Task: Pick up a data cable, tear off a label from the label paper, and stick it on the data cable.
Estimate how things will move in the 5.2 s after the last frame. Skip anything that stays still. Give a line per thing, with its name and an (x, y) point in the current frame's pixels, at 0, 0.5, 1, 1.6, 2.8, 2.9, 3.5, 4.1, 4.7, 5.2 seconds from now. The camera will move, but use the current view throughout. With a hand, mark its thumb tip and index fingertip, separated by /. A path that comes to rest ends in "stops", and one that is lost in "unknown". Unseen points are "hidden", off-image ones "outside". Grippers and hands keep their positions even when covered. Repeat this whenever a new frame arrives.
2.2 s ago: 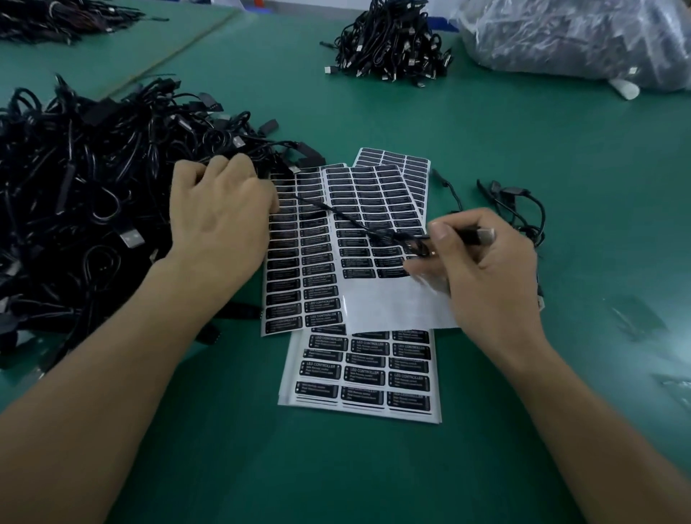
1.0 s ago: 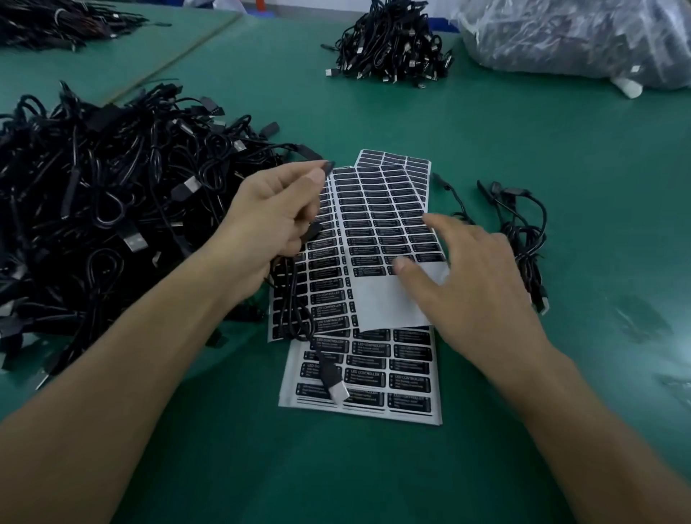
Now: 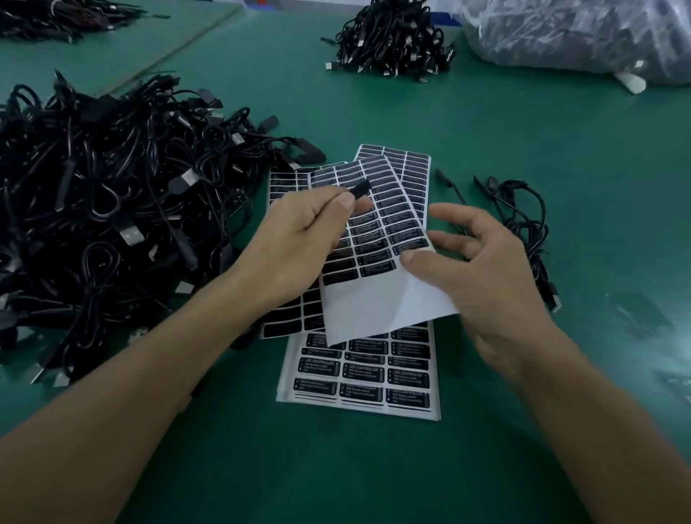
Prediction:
black USB data cable: (248, 333) (372, 202) hidden hidden (263, 350) (300, 329) (311, 331) (291, 339) (315, 332) (316, 334)
partly used sheet of black labels: (373, 248) (390, 232) (388, 224) (391, 232) (381, 253) (398, 274) stops
small black label: hidden hidden (369, 246) (380, 247) (377, 240) (383, 243) (390, 238) (405, 212) (411, 215) (402, 223)
left hand: (343, 192)/(358, 223) (353, 225)/(381, 235) (396, 256)/(387, 260) (372, 247)/(383, 260) (359, 228)/(367, 244) (368, 230)/(383, 250) (377, 229)/(383, 249) (376, 219)/(377, 219) (401, 252)/(396, 203) (400, 260)/(404, 230)
right hand: (401, 256)/(424, 209) (405, 235)/(410, 212) (398, 242)/(426, 232) (395, 239)/(431, 243) (394, 263)/(422, 241) (380, 259)/(409, 254) (397, 249)/(397, 261) (405, 223)/(407, 229) (408, 224)/(412, 229) (402, 232)/(401, 239)

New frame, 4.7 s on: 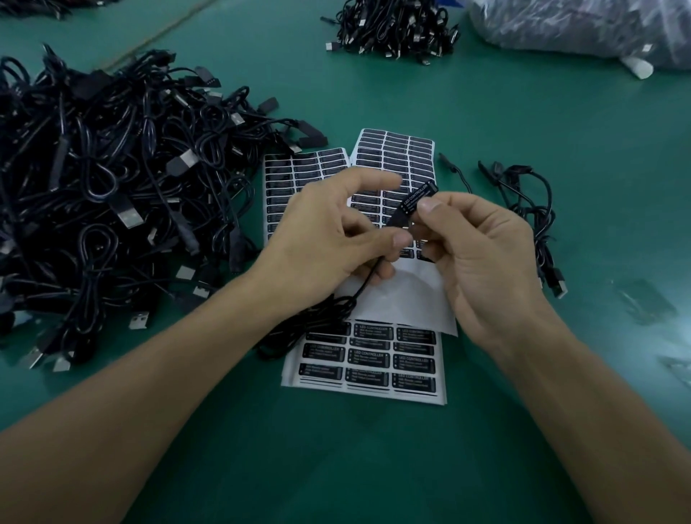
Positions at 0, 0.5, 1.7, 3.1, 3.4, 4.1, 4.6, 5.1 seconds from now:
black USB data cable: (318, 317) (320, 319) (320, 322) (322, 325) (323, 326) (344, 320) (464, 243) (508, 242)
black USB data cable: hidden hidden hidden hidden hidden hidden (271, 243) (302, 221)
small black label: (418, 198) (409, 206) (404, 211) (407, 210) (408, 210) (374, 159) (408, 139) hidden
left hand: (407, 236)/(402, 185) (407, 244)/(411, 213) (404, 243)/(423, 218) (399, 233)/(413, 223) (398, 232)/(413, 223) (384, 175)/(374, 192) (250, 93)/(282, 146) (322, 224)/(295, 225)
right hand: (414, 207)/(419, 211) (408, 216)/(408, 222) (405, 222)/(405, 226) (404, 223)/(408, 229) (406, 220)/(440, 209) (367, 228)/(363, 258) (466, 187)/(466, 186) (533, 192)/(564, 160)

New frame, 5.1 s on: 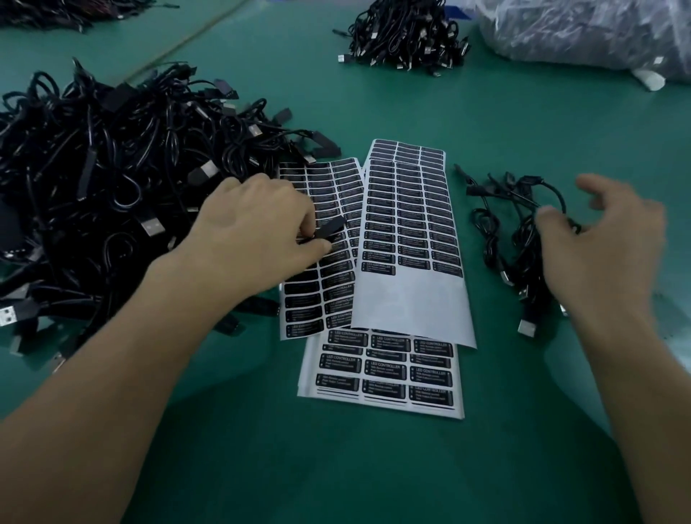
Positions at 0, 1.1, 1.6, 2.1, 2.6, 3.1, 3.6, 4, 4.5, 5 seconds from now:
black USB data cable: (318, 231) (383, 223) (379, 229) (367, 226) (366, 230) (372, 236) (377, 229) (378, 227) (379, 220) (346, 195)
partly used sheet of black labels: (410, 242) (409, 243) (405, 237) (408, 241) (411, 238) (423, 230) (413, 216) (416, 218) (421, 218) (407, 239)
small black label: (378, 267) (378, 267) (378, 267) (378, 267) (378, 267) (378, 267) (387, 262) (394, 258) (403, 253) (396, 248)
left hand: (337, 234)/(310, 235) (388, 225)/(376, 231) (416, 289)/(372, 252) (404, 293)/(355, 253) (415, 290)/(371, 258) (412, 291)/(375, 264) (402, 265)/(367, 262) (400, 262)/(373, 261) (389, 244)/(365, 249) (376, 238)/(336, 228)
right hand: (548, 205)/(579, 174) (392, 270)/(426, 207) (413, 256)/(448, 192) (412, 240)/(453, 174) (396, 266)/(419, 185) (422, 254)/(464, 190) (426, 257)/(436, 208) (420, 252)/(422, 224) (423, 251)/(426, 225) (405, 275)/(447, 231)

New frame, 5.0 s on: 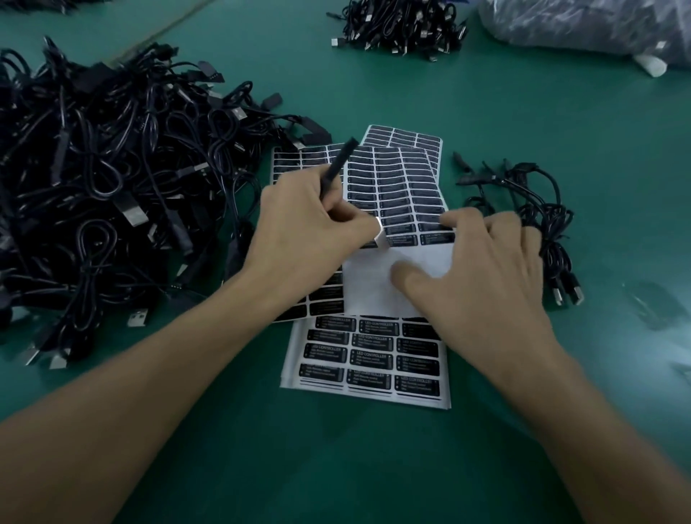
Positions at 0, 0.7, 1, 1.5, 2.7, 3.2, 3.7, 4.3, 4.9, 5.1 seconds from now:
black USB data cable: (329, 179) (344, 186) (361, 172) (407, 214) (404, 223) stops
partly used sheet of black labels: (395, 227) (414, 251) stops
small black label: (380, 234) (399, 233) (429, 194) (426, 190) (412, 209) stops
left hand: (364, 226)/(321, 215) (389, 224)/(343, 218) (348, 186)/(348, 221) (413, 228)/(420, 217) (417, 239)/(412, 232) (418, 241)/(411, 233) (403, 234)/(407, 238) stops
right hand: (394, 264)/(437, 218) (398, 240)/(397, 251) (424, 204)/(429, 215) (422, 202)/(424, 205) (413, 214)/(414, 220) (413, 214)/(413, 220) (411, 217)/(414, 222) (410, 224)/(412, 228) (409, 215)/(411, 224) (410, 212)/(410, 223)

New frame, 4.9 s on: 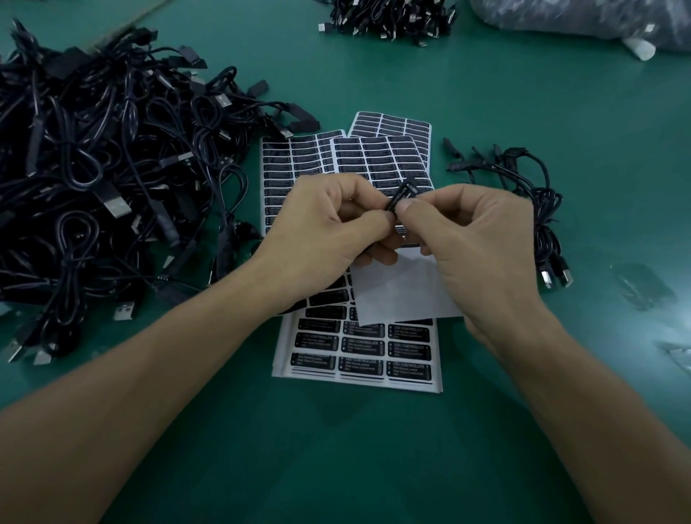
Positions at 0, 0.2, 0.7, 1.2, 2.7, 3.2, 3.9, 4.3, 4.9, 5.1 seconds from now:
black USB data cable: (394, 206) (394, 206) (395, 207) (394, 208) (393, 208) (396, 206) (335, 229) (376, 210) (506, 224) hidden
small black label: (403, 194) (403, 195) (404, 195) (403, 197) (402, 196) (408, 193) (360, 119) (304, 111) hidden hidden
left hand: (388, 222)/(393, 227) (391, 222)/(395, 225) (389, 222)/(397, 223) (388, 223)/(397, 222) (387, 218)/(395, 222) (388, 218)/(400, 222) (370, 136)/(379, 164) (253, 70)/(291, 106) (261, 160)/(204, 125) (248, 159)/(232, 129)
right hand: (398, 201)/(400, 210) (400, 199)/(400, 209) (401, 200)/(400, 209) (401, 203)/(401, 214) (402, 198)/(403, 208) (405, 189)/(407, 185) (333, 257)/(342, 228) (386, 196)/(381, 182) (511, 164)/(521, 137) (466, 184)/(467, 166)

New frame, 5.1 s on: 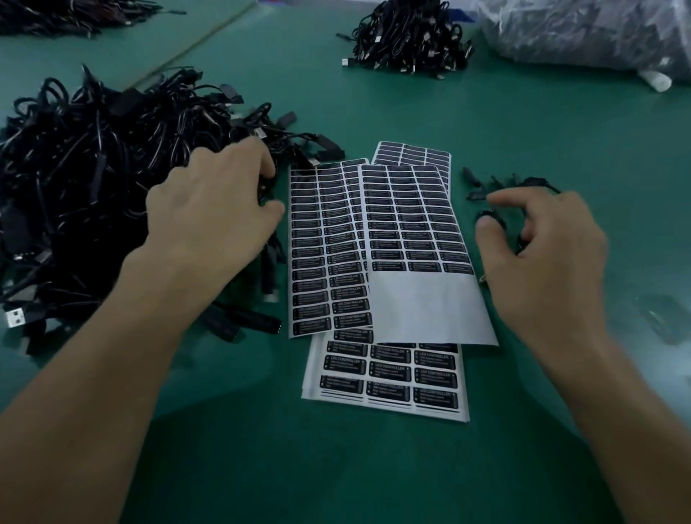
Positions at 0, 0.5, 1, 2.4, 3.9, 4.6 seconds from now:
black USB data cable: (266, 192) (404, 167) (369, 221) (279, 242) stops
partly used sheet of black labels: (419, 248) (419, 248) (419, 248) (404, 257) (398, 269) (388, 280)
left hand: (281, 188)/(267, 161) (373, 177)/(376, 166) (377, 183)/(358, 159) (397, 215)/(384, 237) (398, 243)/(359, 230) (410, 242)/(366, 233)
right hand: (490, 215)/(490, 198) (421, 233)/(403, 237) (416, 245)/(405, 228) (438, 249)/(437, 198) (433, 273)/(455, 270) (411, 253)/(420, 263)

